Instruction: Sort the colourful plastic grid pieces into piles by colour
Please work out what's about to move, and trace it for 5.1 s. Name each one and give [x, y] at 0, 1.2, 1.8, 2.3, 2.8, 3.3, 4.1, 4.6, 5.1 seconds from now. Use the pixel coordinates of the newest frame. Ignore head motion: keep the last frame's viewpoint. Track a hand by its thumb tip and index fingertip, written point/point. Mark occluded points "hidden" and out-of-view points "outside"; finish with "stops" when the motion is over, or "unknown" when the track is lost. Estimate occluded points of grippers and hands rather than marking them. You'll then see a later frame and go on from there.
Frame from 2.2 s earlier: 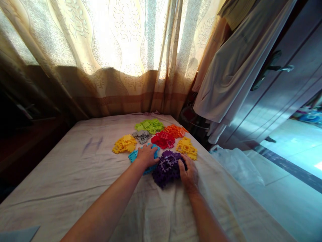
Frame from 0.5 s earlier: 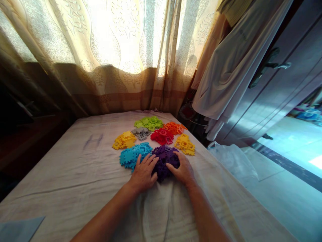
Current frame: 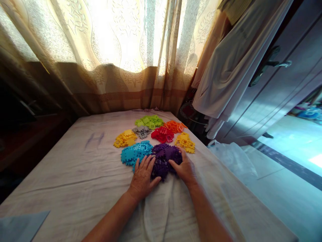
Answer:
bunch of purple plastic grid pieces: [166, 160] [168, 160] [170, 160] [169, 159] [170, 160] [167, 161] [165, 164] [163, 167] [162, 166]
left hand: [158, 177]/[155, 159] [156, 177]/[156, 160] [155, 175]/[155, 160] [155, 175]/[155, 160] [157, 177]/[156, 161] [154, 179]/[155, 164] [158, 185]/[156, 167] [158, 185]/[155, 167] [154, 182]/[156, 166]
right hand: [170, 160]/[176, 147] [180, 156]/[185, 148] [186, 155]/[193, 147] [183, 155]/[187, 146] [183, 156]/[187, 148] [175, 159]/[178, 152] unknown

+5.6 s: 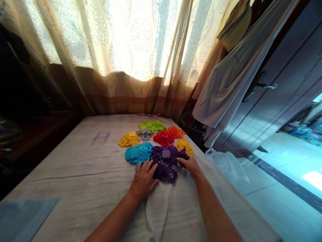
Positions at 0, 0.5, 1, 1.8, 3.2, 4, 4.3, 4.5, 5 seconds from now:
bunch of blue plastic grid pieces: [139, 153] [139, 153] [141, 155] [134, 162] [126, 165] [123, 165] [117, 162] stops
bunch of mixed blue and purple grid pieces: hidden hidden hidden hidden hidden [140, 185] [132, 192] [127, 195] [126, 190]
left hand: [155, 180]/[157, 165] [155, 178]/[157, 164] [145, 161]/[146, 149] [128, 172]/[131, 156] [120, 171]/[120, 157] [117, 194]/[121, 169] [117, 190]/[121, 176] [114, 194]/[118, 182] [128, 206]/[133, 180]
right hand: [176, 158]/[176, 155] [184, 152]/[183, 153] [160, 146]/[160, 143] [132, 154]/[134, 150] [138, 172]/[136, 169] [133, 179]/[135, 167] [125, 189]/[128, 175] [120, 193]/[122, 181] [135, 177]/[132, 170]

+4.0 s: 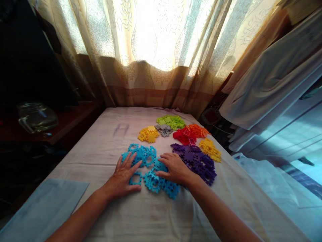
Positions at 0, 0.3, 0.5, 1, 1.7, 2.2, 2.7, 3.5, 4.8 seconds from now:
bunch of blue plastic grid pieces: [145, 160] [139, 156] [139, 156] [139, 156] [139, 156] [139, 156] [139, 156] [136, 152] [137, 147]
bunch of purple plastic grid pieces: [196, 163] [196, 163] [196, 163] [196, 163] [191, 162] [190, 157] stops
bunch of mixed blue and purple grid pieces: [161, 182] [153, 187] [147, 189] [147, 184] [156, 186] [159, 185] [161, 186] [153, 189] [132, 186]
left hand: [139, 187]/[142, 163] [139, 184]/[142, 170] [136, 187]/[139, 176] [150, 202]/[154, 176] [155, 197]/[157, 172] [156, 197]/[158, 174] [156, 197]/[157, 174] [133, 161]/[133, 145] [123, 199]/[123, 166]
right hand: [156, 176]/[157, 163] [147, 184]/[150, 171] [142, 187]/[144, 176] [157, 173]/[154, 166] [192, 169]/[192, 164] [170, 171]/[168, 167] [169, 171]/[166, 168] [144, 158]/[139, 147] [132, 178]/[135, 164]

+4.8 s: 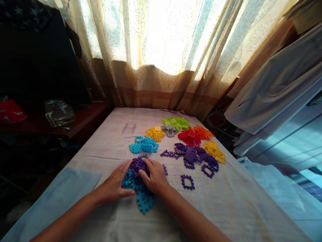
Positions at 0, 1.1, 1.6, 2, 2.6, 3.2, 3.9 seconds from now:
bunch of mixed blue and purple grid pieces: [139, 180] [140, 179] [136, 182] [145, 186] [176, 183] [176, 182] [187, 190]
left hand: [132, 191]/[132, 161] [141, 168]/[138, 155] [133, 189]/[132, 160] [138, 198]/[139, 168] [168, 185]/[167, 161] [171, 205]/[172, 169] [175, 190]/[171, 162]
right hand: [140, 172]/[143, 160] [142, 171]/[144, 160] [136, 168]/[137, 157] [142, 171]/[143, 163] [198, 160]/[198, 154] [187, 165]/[183, 159] [175, 174]/[170, 164]

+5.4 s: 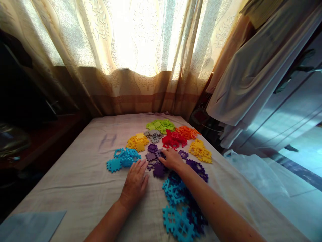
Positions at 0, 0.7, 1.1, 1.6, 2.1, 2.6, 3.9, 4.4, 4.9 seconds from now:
bunch of blue plastic grid pieces: [124, 159] [117, 162] [119, 161] stops
bunch of purple plastic grid pieces: [158, 163] [152, 167] [144, 163] stops
bunch of mixed blue and purple grid pieces: [184, 204] [184, 204] [185, 206] [188, 210] [195, 190] [203, 186] [222, 187] [230, 191] [230, 193]
left hand: [146, 174]/[149, 163] [141, 167]/[143, 160] [158, 172]/[159, 163] outside/[175, 192] [175, 195]/[174, 171] [159, 182]/[161, 170] [159, 184]/[163, 173] stops
right hand: [159, 158]/[160, 152] [154, 160]/[155, 154] [172, 184]/[170, 178] [171, 185]/[168, 181] [174, 197]/[170, 177] [177, 195]/[174, 184] [193, 170]/[189, 167] [207, 172]/[203, 168] [206, 168]/[204, 167]

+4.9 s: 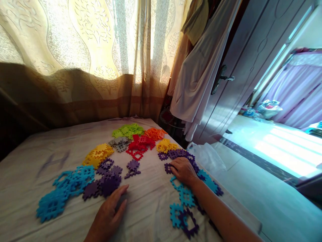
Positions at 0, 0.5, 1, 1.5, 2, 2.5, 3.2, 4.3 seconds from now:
bunch of mixed blue and purple grid pieces: [191, 184] [194, 185] [192, 190] [194, 194] [191, 194] [193, 195] [199, 190] [202, 186]
right hand: [171, 167]/[170, 166] [179, 163]/[176, 164] [179, 155]/[180, 149] [195, 149]/[193, 147] [172, 161]/[170, 157] [185, 154]/[183, 153] [169, 175]/[165, 167] [156, 165]/[153, 161]

